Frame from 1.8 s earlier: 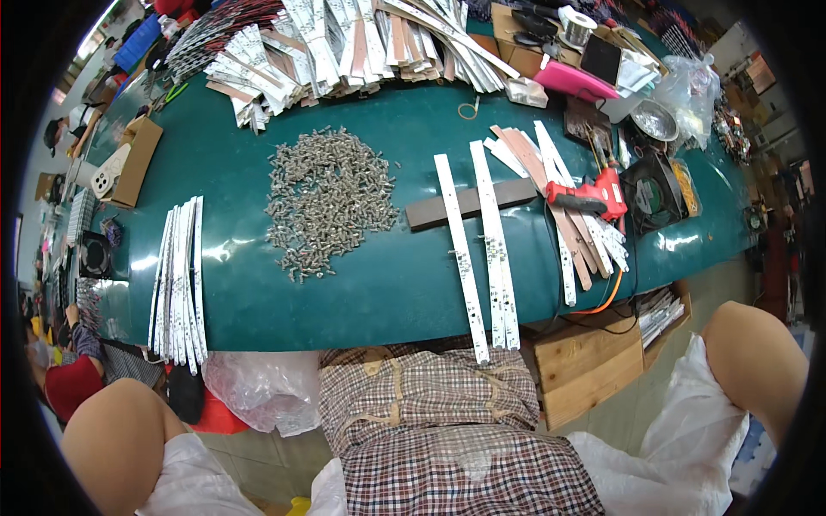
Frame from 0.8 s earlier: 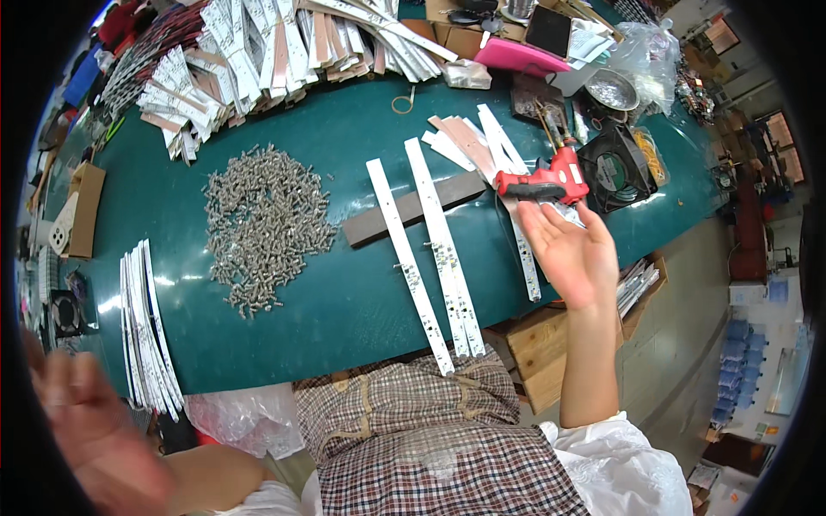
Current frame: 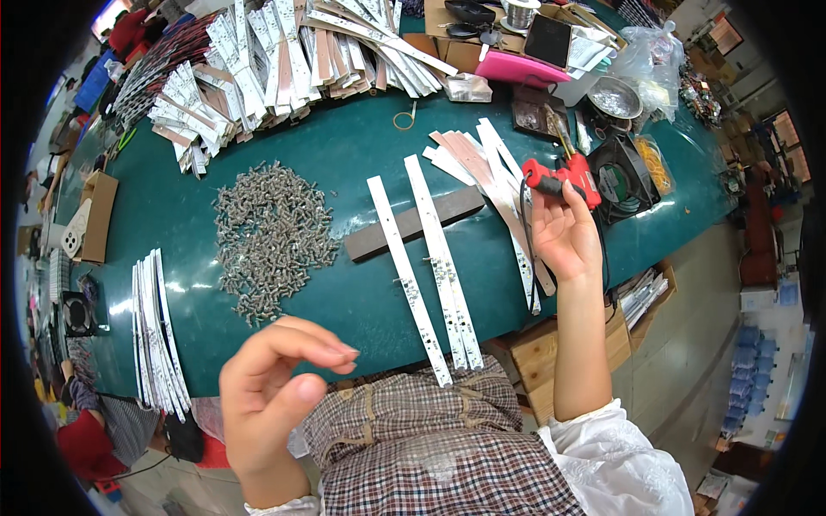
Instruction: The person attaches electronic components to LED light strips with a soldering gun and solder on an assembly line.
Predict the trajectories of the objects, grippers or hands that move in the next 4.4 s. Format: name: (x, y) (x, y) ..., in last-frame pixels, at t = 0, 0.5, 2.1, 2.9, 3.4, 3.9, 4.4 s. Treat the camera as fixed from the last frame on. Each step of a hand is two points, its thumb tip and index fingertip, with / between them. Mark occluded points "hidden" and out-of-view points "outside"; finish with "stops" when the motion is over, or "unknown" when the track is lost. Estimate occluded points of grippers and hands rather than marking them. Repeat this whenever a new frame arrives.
red soldering gun: (574, 179) (683, 250) hidden (541, 167) (636, 173) (702, 249) (532, 278)
white LED strip: hidden hidden hidden hidden (568, 165) (623, 234) (407, 297)
left hand: (318, 384)/(329, 357) (407, 374)/(406, 354) (350, 356)/(351, 344) (300, 309)/(298, 304) (322, 269)/(313, 266) (321, 277)/(312, 277) (388, 335)/(392, 323)
right hand: (569, 184)/(558, 179) (652, 293)/(642, 222) unknown

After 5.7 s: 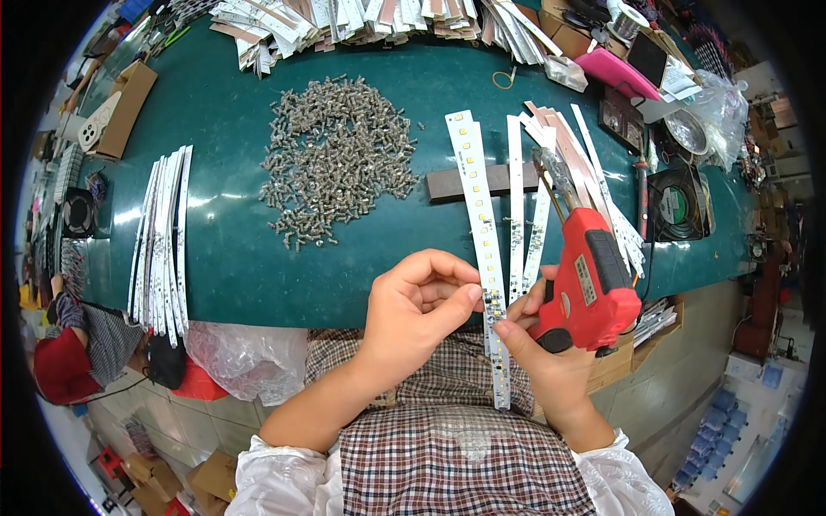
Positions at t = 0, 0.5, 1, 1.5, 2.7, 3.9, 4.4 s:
red soldering gun: (590, 268) (606, 281) (597, 327) (555, 331) (560, 326) (566, 326) (663, 270)
white LED strip: (485, 255) (465, 245) (456, 231) (454, 229) hidden hidden (457, 227)
small metal component: (483, 294) (461, 252) (455, 232) (453, 225) hidden hidden (448, 224)
left hand: (475, 291)/(477, 274) (456, 249)/(455, 242) (443, 229)/(437, 210) (439, 232)/(448, 213) unknown
right hand: (500, 329)/(541, 268) (516, 329)/(559, 273) (545, 366)/(559, 320) (513, 360)/(520, 346) (517, 352)/(519, 343) (522, 348)/(524, 340) (609, 288)/(624, 273)

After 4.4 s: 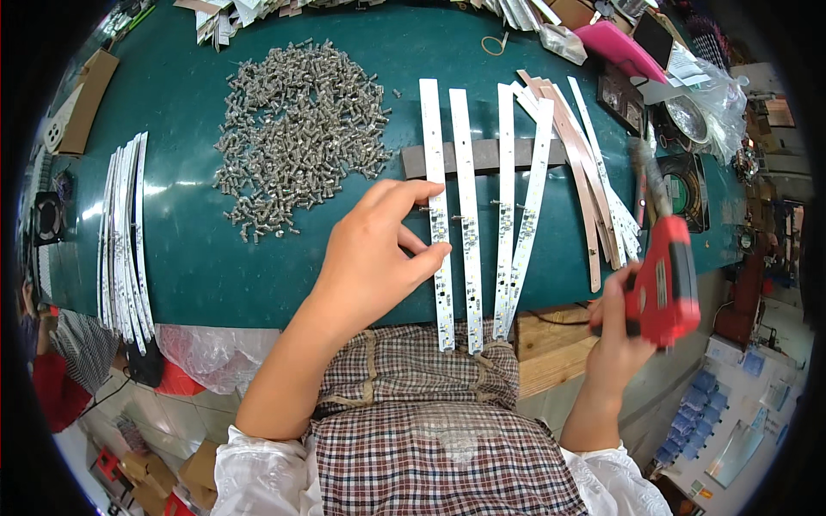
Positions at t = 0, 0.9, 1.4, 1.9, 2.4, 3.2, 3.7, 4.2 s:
red soldering gun: (667, 268) (708, 224) (674, 256) (657, 258) (632, 270) (624, 272) (607, 282) (580, 269)
white LED strip: (439, 217) (460, 214) stops
white LED strip: hidden (658, 205) (611, 238) (579, 239) (531, 235) (530, 229) (519, 241) (485, 237)
small metal component: (427, 208) (449, 208) hidden hidden hidden hidden hidden hidden
small metal component: hidden hidden hidden hidden (522, 269) (519, 266) (516, 268) (482, 248)
left hand: (435, 244)/(437, 194) (311, 207)/(302, 203) (318, 216)/(306, 219) (358, 209)/(359, 192) (504, 263)/(506, 249) (506, 254)/(510, 248) (507, 254)/(499, 247) (476, 239)/(472, 237)
right hand: (607, 283)/(624, 267) (656, 224)/(678, 217) (608, 275)/(642, 246) (576, 295)/(621, 250) (537, 315)/(573, 265) (531, 310)/(562, 272) (517, 313)/(557, 281) (503, 308)/(553, 272)

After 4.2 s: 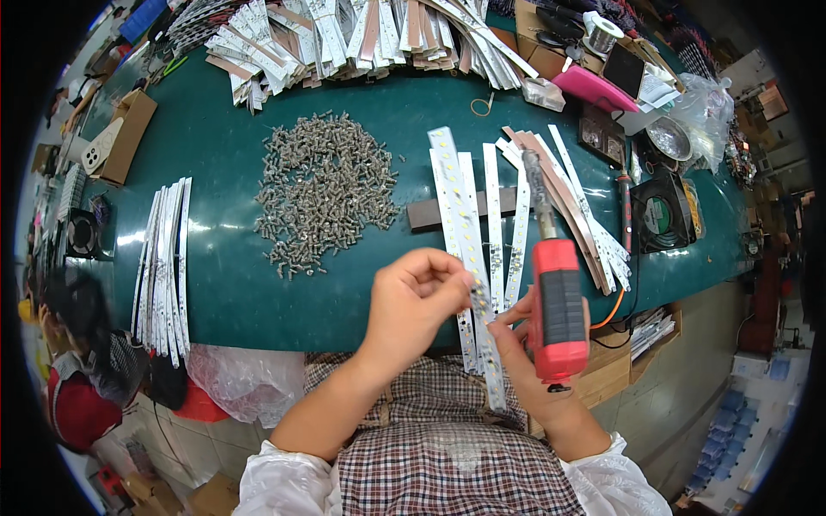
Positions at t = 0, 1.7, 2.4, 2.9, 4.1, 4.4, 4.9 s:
red soldering gun: (558, 292) (532, 343) (533, 344) (529, 343) (562, 348) (652, 257) (594, 188)
white LED strip: (474, 271) (423, 263) (422, 264) (423, 263) (424, 263) (425, 261) (434, 261)
small metal component: (471, 280) (424, 256) (423, 255) (423, 255) (423, 253) (421, 254) (429, 255)
left hand: (465, 273)/(463, 272) (413, 261)/(421, 243) (413, 259)/(422, 242) (414, 257)/(422, 242) (415, 257)/(423, 242) (413, 264)/(420, 246) (435, 286)/(432, 242)
right hand: (493, 330)/(533, 296) (493, 375)/(500, 362) (494, 377)/(501, 359) (490, 372)/(493, 367) (515, 370)/(520, 366) (604, 279)/(625, 261) (588, 222)/(609, 198)

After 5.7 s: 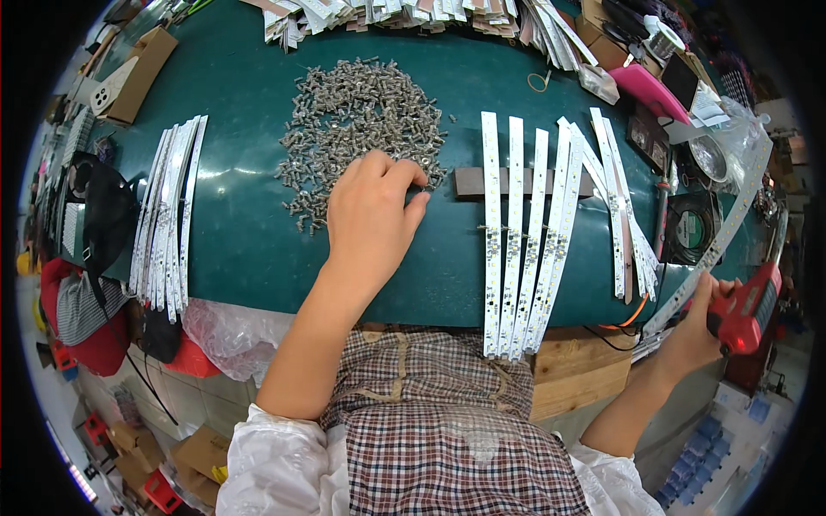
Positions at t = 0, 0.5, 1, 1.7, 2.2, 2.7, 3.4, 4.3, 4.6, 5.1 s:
red soldering gun: (752, 303) (741, 334) (697, 310) (686, 303) (670, 291) (639, 293) hidden (624, 302) (624, 298) (669, 310)
white LED strip: (493, 236) (493, 236) (493, 236) (493, 236) (493, 236) (493, 236) (493, 236) (493, 236) (493, 236) (462, 241)
white LED strip: (718, 243) (700, 257) (628, 254) (615, 254) (591, 250) (552, 251) (552, 253) (544, 263) (546, 261) (526, 241)
small metal component: hidden hidden hidden hidden hidden (534, 287) (535, 274) (531, 272) (535, 280) (458, 236)
left hand: (418, 192)/(415, 183) (415, 202)/(414, 191) (415, 200)/(411, 190) (401, 205)/(403, 193) (429, 211)/(433, 206) (526, 277)/(528, 267) (528, 267)/(530, 275) (526, 269)/(521, 267) (531, 275)/(530, 268) (454, 229)/(448, 227)
right hand: (710, 277)/(728, 278) (680, 310)/(713, 303) (616, 317)/(656, 293) (614, 312)/(650, 293) (592, 309)/(629, 281) (555, 321)/(594, 285) unknown

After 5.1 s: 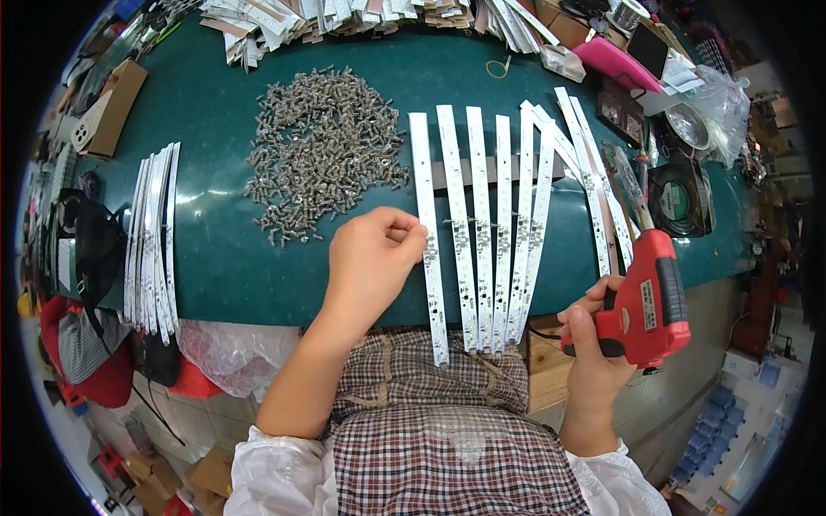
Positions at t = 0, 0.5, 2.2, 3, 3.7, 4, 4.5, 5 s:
red soldering gun: (653, 286) (626, 307) (545, 334) (545, 335) (668, 279) (631, 194) (620, 160) (716, 225)
white LED strip: (429, 239) (445, 235) (445, 239) (447, 239) (441, 235) (447, 237) (459, 234) (459, 234)
white LED strip: hidden hidden hidden hidden hidden hidden (589, 140) (670, 188)
small metal component: (426, 233) (443, 229) (440, 229) (440, 229) (434, 227) (437, 230) (448, 228) (448, 228)
left hand: (421, 227)/(415, 226) (435, 232)/(428, 225) (427, 230)/(440, 213) (428, 229)/(440, 213) (426, 232)/(435, 215) (440, 259)/(444, 219) (446, 252)/(441, 219) (396, 188)/(386, 187)
right hand: (571, 309)/(603, 279) (558, 329)/(579, 298) (503, 363)/(511, 346) (501, 363)/(510, 352) (613, 290)/(625, 279) (612, 219)/(642, 197) (612, 189)/(635, 170) (654, 232)/(685, 216)

